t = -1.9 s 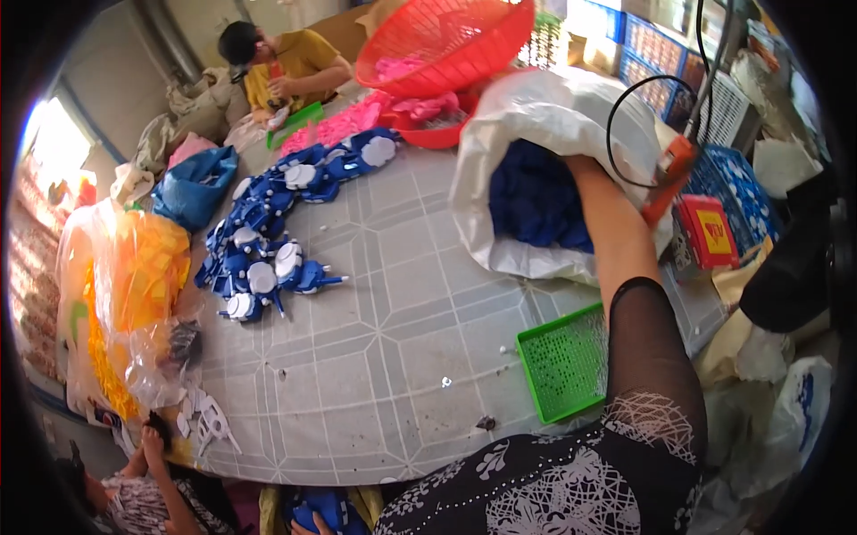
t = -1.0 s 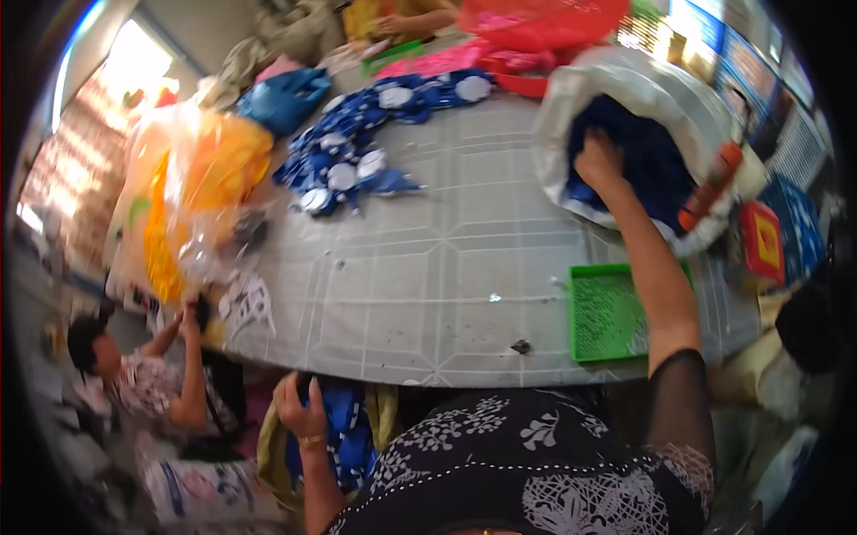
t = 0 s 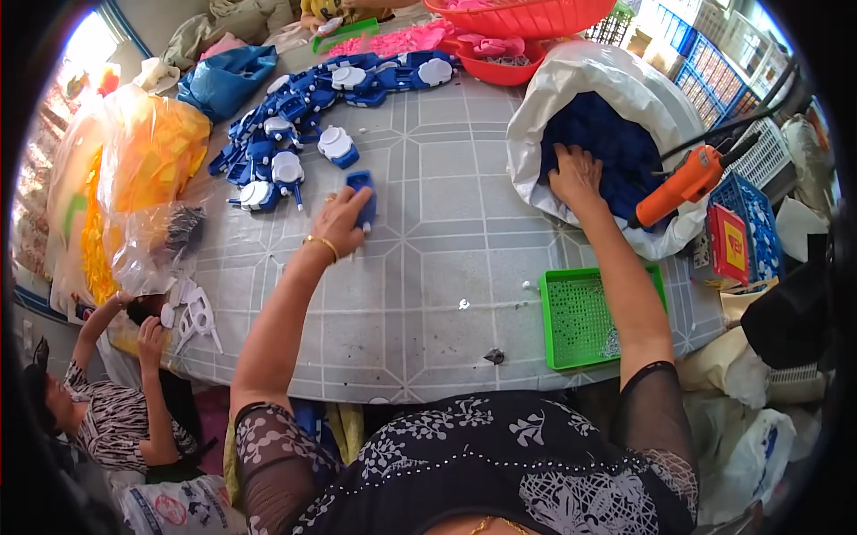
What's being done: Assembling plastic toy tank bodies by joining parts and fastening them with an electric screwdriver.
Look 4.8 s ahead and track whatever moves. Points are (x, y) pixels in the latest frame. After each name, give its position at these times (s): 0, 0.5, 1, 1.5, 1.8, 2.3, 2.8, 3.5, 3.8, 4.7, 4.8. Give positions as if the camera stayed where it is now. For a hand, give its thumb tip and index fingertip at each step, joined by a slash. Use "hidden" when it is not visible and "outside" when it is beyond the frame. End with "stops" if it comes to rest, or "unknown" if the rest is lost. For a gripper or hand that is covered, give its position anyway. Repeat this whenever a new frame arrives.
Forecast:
blue toy tank body with barrel: (360, 201) (464, 252) (472, 261) (469, 258) (466, 258) (464, 263) (467, 266) (474, 266) (465, 271) stops
flat blue plastic cover: hidden (571, 156) (485, 230) (495, 223) (488, 249) (483, 259) (486, 260) (488, 263) (479, 267) stops
orange electric screwdriver: (680, 186) (680, 186) (680, 186) (680, 186) (680, 186) (680, 186) (680, 186) (680, 186) (680, 186) (639, 236) (634, 235)
left hand: (358, 228)/(370, 194) (462, 279)/(470, 255) (478, 239)/(483, 227) (491, 274)/(469, 247) (469, 283)/(457, 236) (476, 291)/(465, 243) (475, 293)/(463, 247) (476, 292)/(469, 244) (469, 295)/(462, 250) stops
right hand: (557, 169)/(557, 149) (560, 155)/(569, 151) (501, 239)/(508, 218) (497, 269)/(496, 199) (507, 268)/(486, 232) (501, 279)/(476, 250) (509, 279)/(481, 246) (503, 281)/(487, 244) (628, 246)/(637, 241) (611, 232)/(624, 234) (606, 233)/(619, 235)

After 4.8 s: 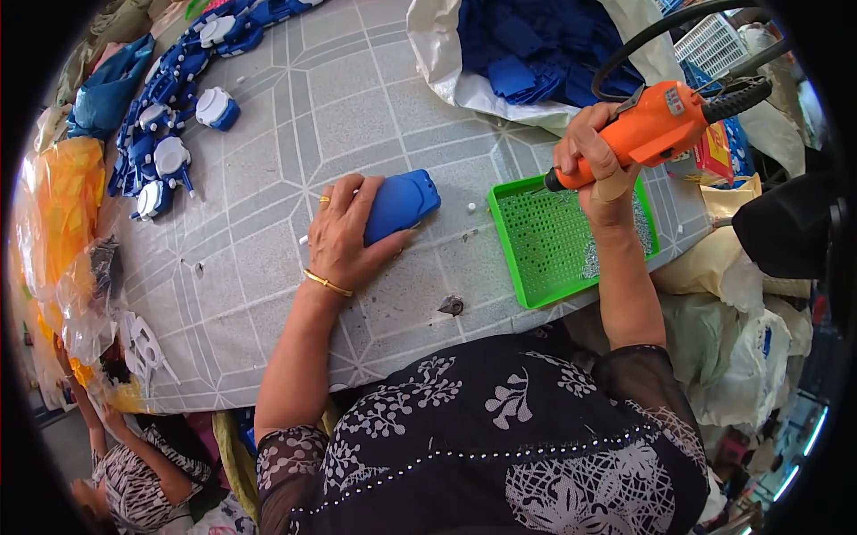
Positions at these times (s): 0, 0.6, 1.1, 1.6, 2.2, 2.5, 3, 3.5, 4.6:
orange electric screwdriver: (633, 134) (622, 139) (636, 134) (524, 89) (427, 95) (422, 99) (435, 102) (499, 86) (503, 64)
left hand: (402, 237)/(381, 181) (404, 236)/(382, 180) (409, 237)/(382, 178) (410, 234)/(385, 178) (413, 236)/(386, 178) (414, 235)/(387, 177) (415, 237)/(390, 178) (417, 223)/(410, 184) (415, 228)/(403, 186)
right hand: (574, 129)/(590, 131) (569, 139)/(584, 145) (585, 127)/(600, 131) (494, 98)/(517, 112) (446, 98)/(472, 113) (439, 109)/(468, 116) (455, 108)/(476, 118) (434, 122)/(456, 105) (466, 72)/(479, 87)

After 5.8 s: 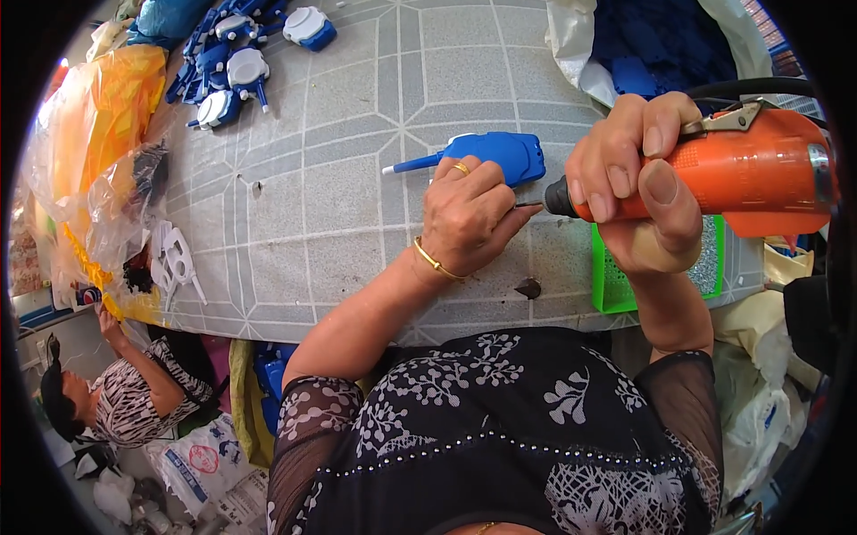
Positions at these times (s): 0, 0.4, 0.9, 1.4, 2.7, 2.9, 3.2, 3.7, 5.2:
blue toy tank body with barrel: (493, 158) (493, 158) (497, 162) (498, 162) (500, 164) (423, 151) (264, 319) (287, 402) hidden
flat blue plastic cover: (514, 156) (514, 156) (516, 158) (517, 159) (519, 161) (441, 143) (268, 309) (287, 398) hidden
orange electric screwdriver: (716, 169) (711, 166) (697, 115) (692, 106) (659, 80) (710, 91) (714, 101) (724, 81) (781, 168)
yellow-green woven sack: (262, 395) (262, 395) (262, 395) (262, 395) (262, 395) (262, 395) (262, 395) (262, 395) (295, 416)
left hand: (526, 212)/(500, 216) (520, 212)/(501, 213) (512, 201)/(490, 128) (511, 201)/(493, 131) (509, 199)/(496, 134) (443, 186)/(406, 131) (294, 330)/(246, 308) (307, 405)/(273, 398) (212, 396)/(211, 391)
right hand: (658, 178)/(656, 143) (638, 172)/(642, 142) (627, 94)/(644, 108) (613, 85)/(630, 98) (569, 85)/(590, 98) (668, 60)/(673, 62) (706, 80)/(699, 65) (689, 88)/(684, 77) (362, 391)/(358, 390)

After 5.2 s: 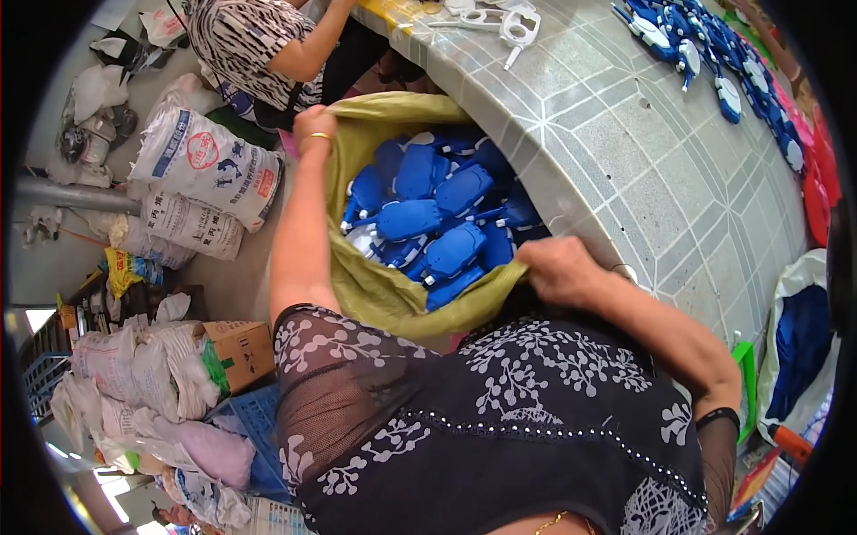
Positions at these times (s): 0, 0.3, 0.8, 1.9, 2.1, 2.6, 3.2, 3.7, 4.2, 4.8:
yellow-green woven sack: (428, 217) (414, 224) (461, 227) (436, 232) (437, 224) (413, 196) stops
blue toy tank body with white turret: hidden hidden hidden hidden hidden (803, 158) (793, 149) (788, 176) stops
left hand: (329, 113)/(330, 110) (293, 132)/(290, 134) (506, 175)/(496, 141) (339, 304)/(323, 243) (402, 244)/(378, 189) (611, 190)/(613, 163) (704, 223)/(708, 201) stops
right hand: (526, 275)/(524, 270) (509, 324)/(517, 315) (575, 348)/(590, 335) (573, 299)/(583, 290) (562, 289)/(566, 277) (760, 206)/(769, 196) (784, 153)/(796, 140) (762, 154)/(763, 145) (689, 43)/(694, 24) (717, 17)/outside

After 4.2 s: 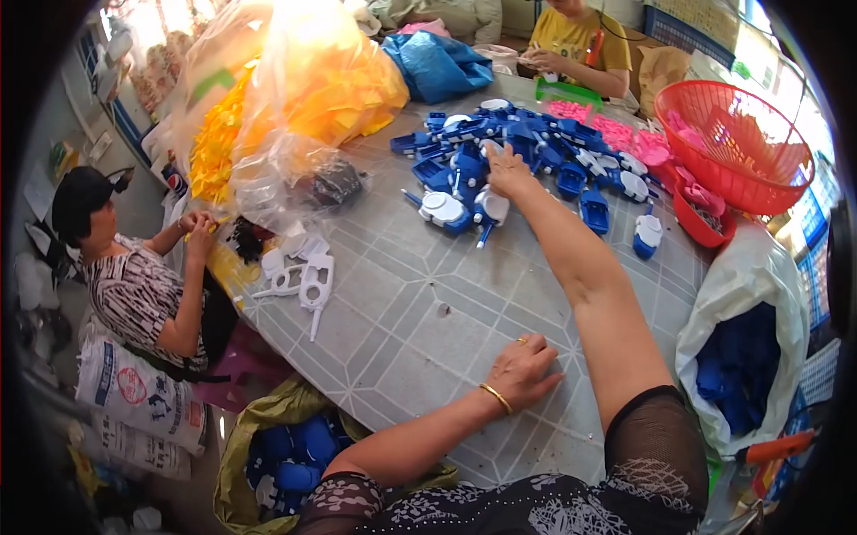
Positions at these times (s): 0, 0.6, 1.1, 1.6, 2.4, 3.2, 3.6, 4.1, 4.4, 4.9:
blue toy tank body with white turret: hidden hidden hidden hidden (500, 125) (499, 235) (505, 248) stops
left hand: (557, 378)/(552, 357) (555, 373)/(546, 356) (554, 380)/(549, 358) (560, 386)/(558, 363) (557, 383)/(554, 359) (559, 384)/(555, 365) (568, 396)/(563, 382) stops
right hand: (490, 174)/(490, 146) (500, 129)/(477, 112) (491, 143)/(485, 143) (446, 153)/(438, 144) (524, 135)/(520, 124) (543, 253)/(530, 235) (511, 169)/(539, 134) (534, 205)/(527, 187) (514, 189)/(518, 182) (520, 175)/(514, 160)

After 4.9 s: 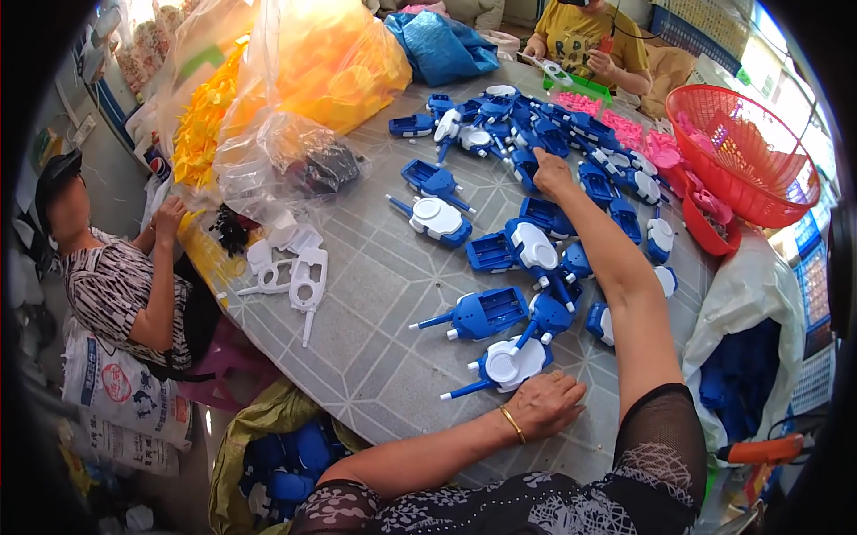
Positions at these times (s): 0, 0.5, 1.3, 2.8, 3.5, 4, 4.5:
blue toy tank body with barrel: (546, 139) (563, 137) (572, 212) (578, 252) stops
blue toy tank body with barrel: hidden hidden hidden (621, 422) (628, 441) (634, 457) (630, 460)
flat blue plastic cover: hidden hidden hidden hidden (704, 380) (676, 405) (629, 441)
left hand: (580, 410)/(581, 393) (576, 410)/(579, 390) (579, 409)/(584, 388) (590, 439)/(609, 387) (606, 452)/(628, 413) (624, 455)/(634, 421) (631, 421)/(631, 422)
right hand: (541, 169)/(535, 153) (595, 161)/(587, 144) (614, 250)/(604, 229) (648, 481)/(652, 471) (706, 372)/(721, 360) (694, 405)/(697, 392) (630, 464)/(651, 439)

